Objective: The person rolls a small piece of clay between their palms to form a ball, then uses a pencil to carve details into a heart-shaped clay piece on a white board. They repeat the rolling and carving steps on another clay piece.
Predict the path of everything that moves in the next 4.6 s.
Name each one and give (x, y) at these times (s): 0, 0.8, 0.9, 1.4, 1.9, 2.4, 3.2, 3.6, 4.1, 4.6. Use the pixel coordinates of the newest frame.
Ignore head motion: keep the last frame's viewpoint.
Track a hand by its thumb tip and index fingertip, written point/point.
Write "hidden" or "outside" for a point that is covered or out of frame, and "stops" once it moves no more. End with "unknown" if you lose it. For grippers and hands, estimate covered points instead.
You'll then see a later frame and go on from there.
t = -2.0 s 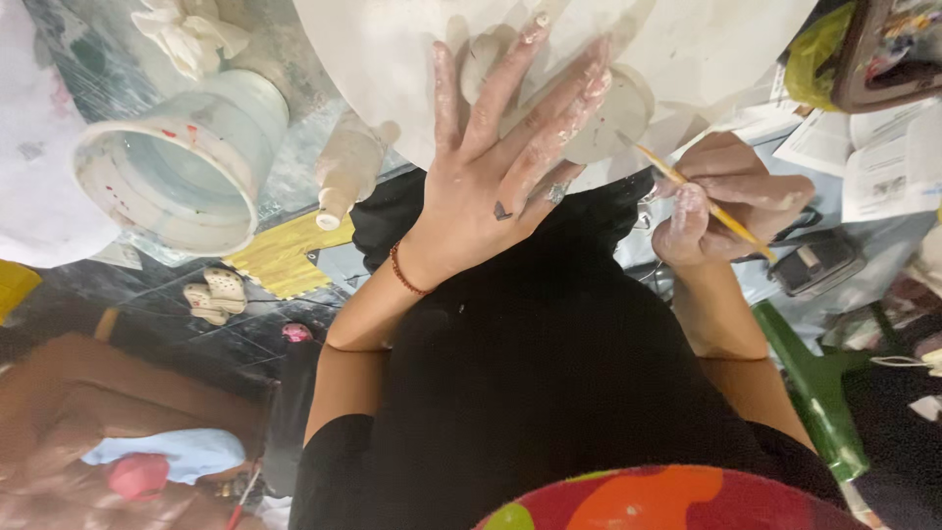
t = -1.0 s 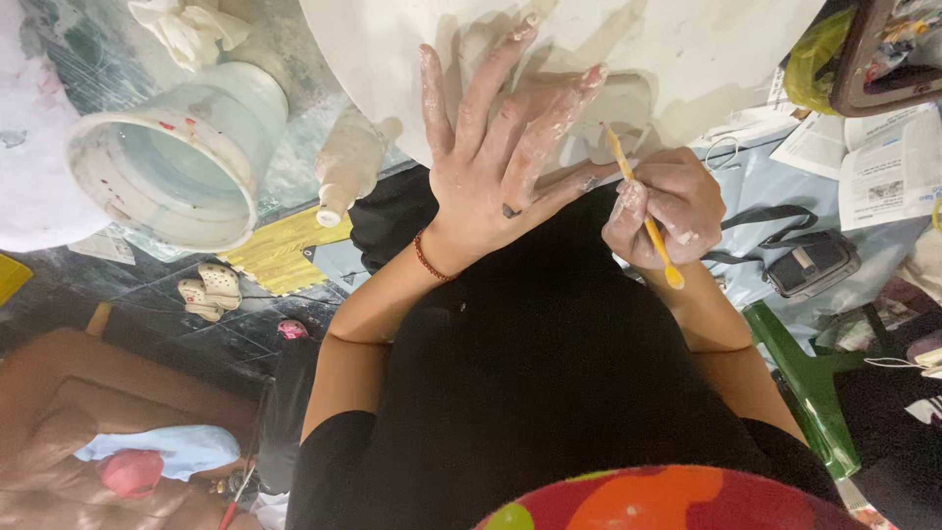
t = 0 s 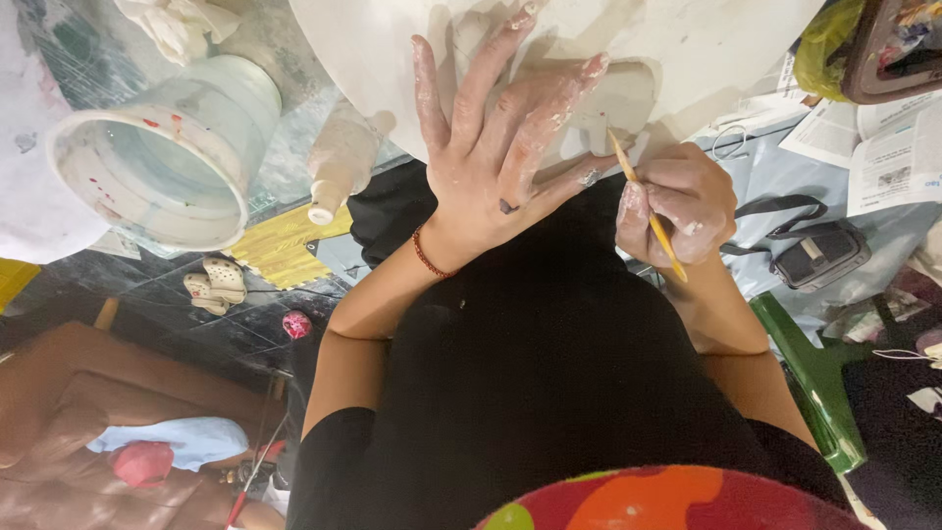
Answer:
yellow sculpting tool: (646, 203) (662, 208) (664, 208) (666, 206) (701, 201) (647, 215) (615, 209) (643, 217) (706, 185) (724, 143)
heart-shaped clay piece: (612, 106) (609, 115) (610, 115) (606, 112) (613, 103) (600, 106) (587, 117) stops
left hand: (601, 158)/(576, 74) (585, 160)/(583, 86) (580, 164)/(586, 91) (599, 164)/(584, 74) (566, 151)/(592, 94) (568, 156)/(576, 76) (555, 165)/(575, 92) (562, 157)/(575, 91) (567, 167)/(581, 88) (573, 177)/(566, 93)
right hand: (629, 177)/(658, 188) (638, 176)/(672, 189) (640, 176)/(674, 190) (636, 180)/(676, 187) (674, 168)/(710, 175) (624, 193)/(650, 195) (592, 184)/(622, 194) (618, 188)/(650, 199) (685, 162)/(717, 160) (748, 139)/(741, 123)

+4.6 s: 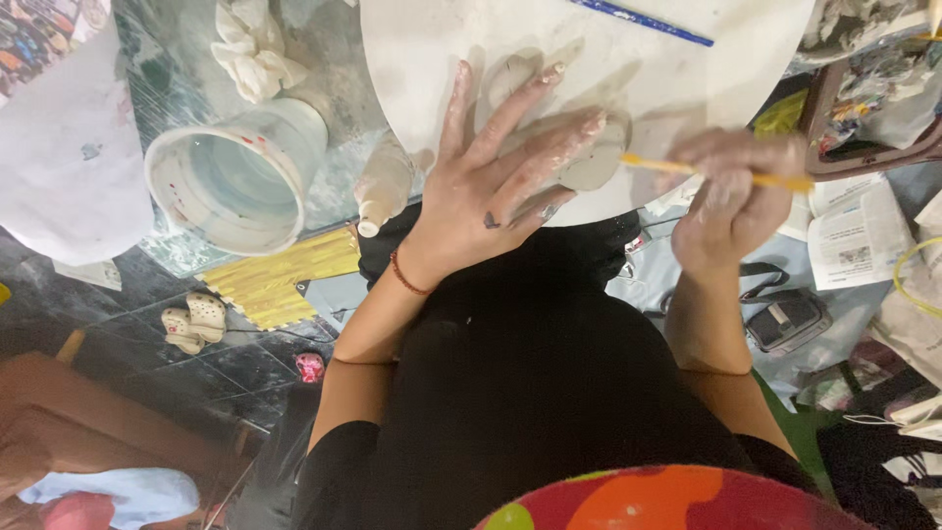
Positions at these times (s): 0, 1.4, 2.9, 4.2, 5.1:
yellow sculpting tool: (714, 172) (674, 160) (687, 157) (748, 164) (671, 194)
left hand: (578, 201)/(576, 126) (579, 204)/(591, 125) (590, 200)/(598, 118) (587, 191)/(597, 126) (590, 201)/(605, 129)
right hand: (735, 168)/(728, 155) (641, 145)/(662, 130) (667, 143)/(682, 133) (724, 170)/(731, 140) (647, 165)/(653, 165)

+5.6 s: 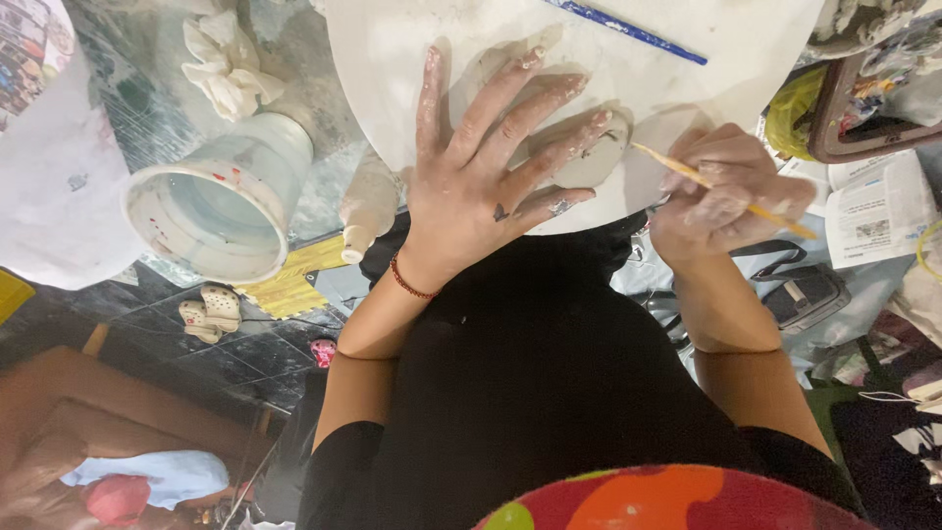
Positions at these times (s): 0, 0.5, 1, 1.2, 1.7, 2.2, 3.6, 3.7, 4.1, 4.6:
yellow sculpting tool: (723, 191) (663, 185) (666, 179) (680, 196) (673, 211) (694, 199) (685, 156) (682, 157) (659, 161) (690, 148)
clay trimmings: hidden hidden hidden hidden (639, 139) (621, 111) stops
left hand: (583, 205)/(600, 130) (586, 202)/(599, 130) (580, 203)/(596, 132) (583, 203)/(603, 134) (584, 203)/(598, 142) (579, 197)/(569, 128) (571, 189)/(586, 102) (570, 188)/(585, 105) (569, 192)/(587, 106) (567, 190)/(592, 126)
right hand: (709, 197)/(724, 179) (663, 179)/(668, 179) (682, 199)/(671, 179) (682, 216)/(695, 196) (677, 231)/(695, 213) (701, 209)/(720, 192) (671, 155)/(702, 130) (669, 157)/(699, 132) (634, 148)/(667, 135) (681, 142)/(695, 126)

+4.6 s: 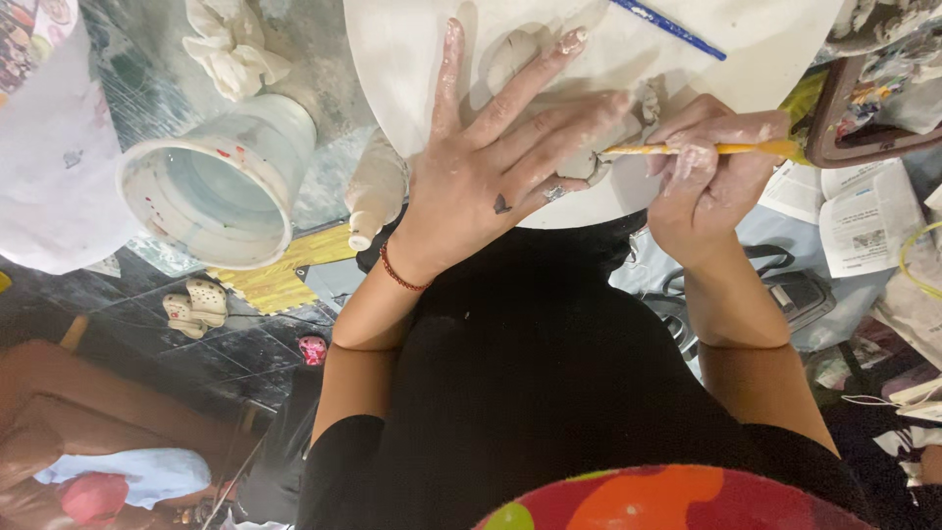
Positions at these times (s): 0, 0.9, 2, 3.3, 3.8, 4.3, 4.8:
yellow sculpting tool: (701, 149) (706, 158) (746, 139) (677, 178) (674, 143) (642, 205) (698, 146)
heart-shaped clay piece: (589, 150) (589, 150) (589, 148) (577, 145) stops
left hand: (575, 188)/(606, 123) (576, 192)/(606, 121) (578, 181)/(627, 131) (538, 161)/(607, 125) (564, 170)/(602, 105) (570, 184)/(606, 131) (554, 176)/(602, 132)
right hand: (692, 142)/(704, 127) (699, 158)/(710, 137) (749, 133)/(745, 113) (667, 180)/(686, 157) (660, 127)/(663, 123) (629, 208)/(636, 189) (693, 155)/(694, 141)

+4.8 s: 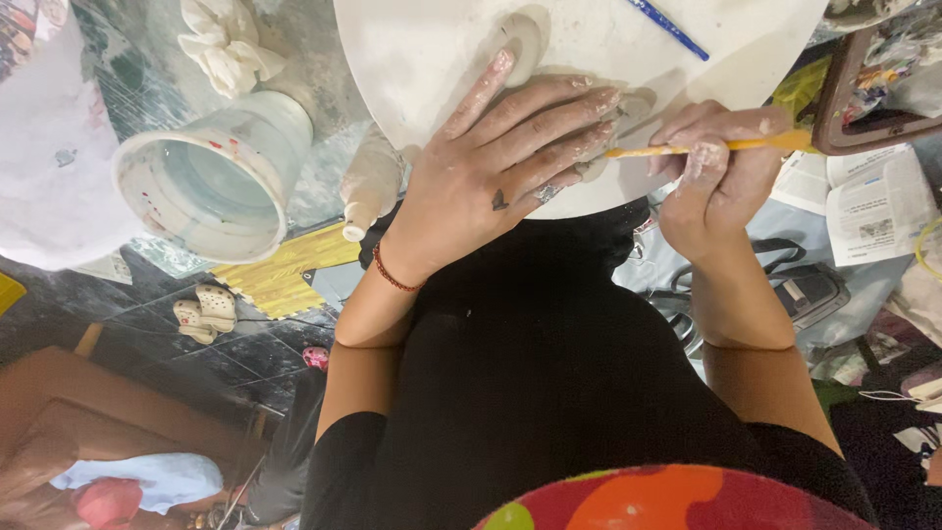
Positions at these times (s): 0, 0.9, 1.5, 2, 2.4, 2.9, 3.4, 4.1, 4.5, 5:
yellow sculpting tool: (706, 147) (702, 110) (740, 128) (796, 121) (775, 132) (742, 149) (848, 139) outside outside outside
clay trimmings: (634, 109) (634, 109) (634, 109) (640, 162) (614, 156) (611, 125) (696, 69) outside (823, 4) (879, 14)
left hand: (561, 179)/(609, 134) (570, 171)/(613, 139) (582, 193)/(591, 146) (601, 195)/(603, 171) (577, 171)/(587, 135) (573, 117)/(599, 101) outside/(785, 33) outside outside outside
right hand: (702, 157)/(702, 142) (694, 98)/(694, 109) (761, 124)/(748, 119) (838, 111)/(808, 110) (751, 164)/(745, 135) (696, 139)/(721, 129) (785, 132)/(839, 121) outside outside (865, 7)/outside

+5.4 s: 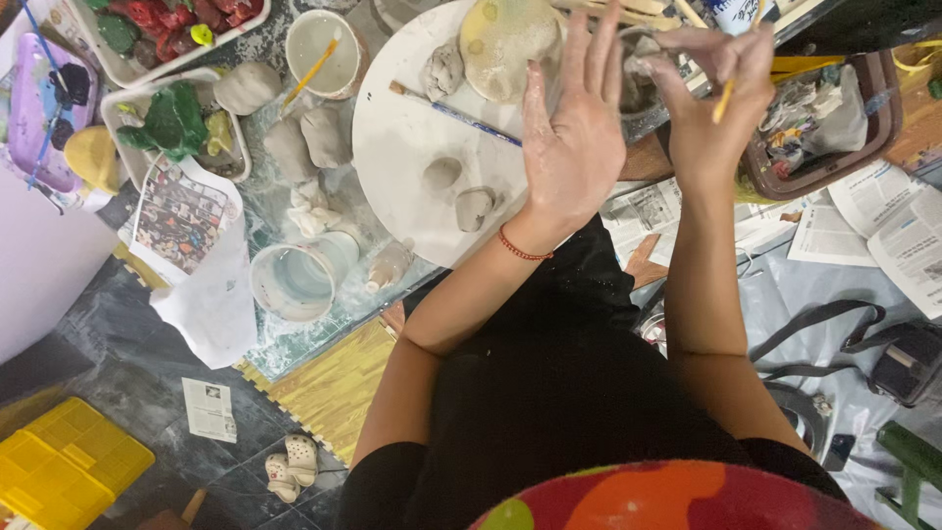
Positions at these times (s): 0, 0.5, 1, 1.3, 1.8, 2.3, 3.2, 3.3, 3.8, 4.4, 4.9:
yellow sculpting tool: (739, 62) (710, 76) (597, 197) (573, 205) (713, 102) (611, 196) (567, 209) (563, 213) (540, 222) (550, 213) (537, 179)
heart-shaped clay piece: (475, 208) (475, 208) (487, 212) (485, 217) (528, 192) (512, 197) (496, 203) stops
left hand: (527, 74)/(583, 8) (474, 231)/(474, 196) (496, 237)/(479, 197) (506, 240)/(485, 197) (553, 208)/(526, 162) (538, 208)/(490, 169) (526, 228)/(491, 191) (527, 227)/(491, 191) (522, 231)/(483, 189) (527, 229)/(475, 180) (520, 211)/(470, 159)
right hand: (653, 60)/(714, 76) (653, 72)/(687, 86) (543, 204)/(577, 212) (527, 215)/(568, 228) (678, 103)/(696, 113) (597, 187)/(604, 179) (553, 201)/(565, 196) (549, 206)/(558, 200) (527, 210)/(529, 208) (535, 203)/(535, 198) (523, 178)/(527, 174)

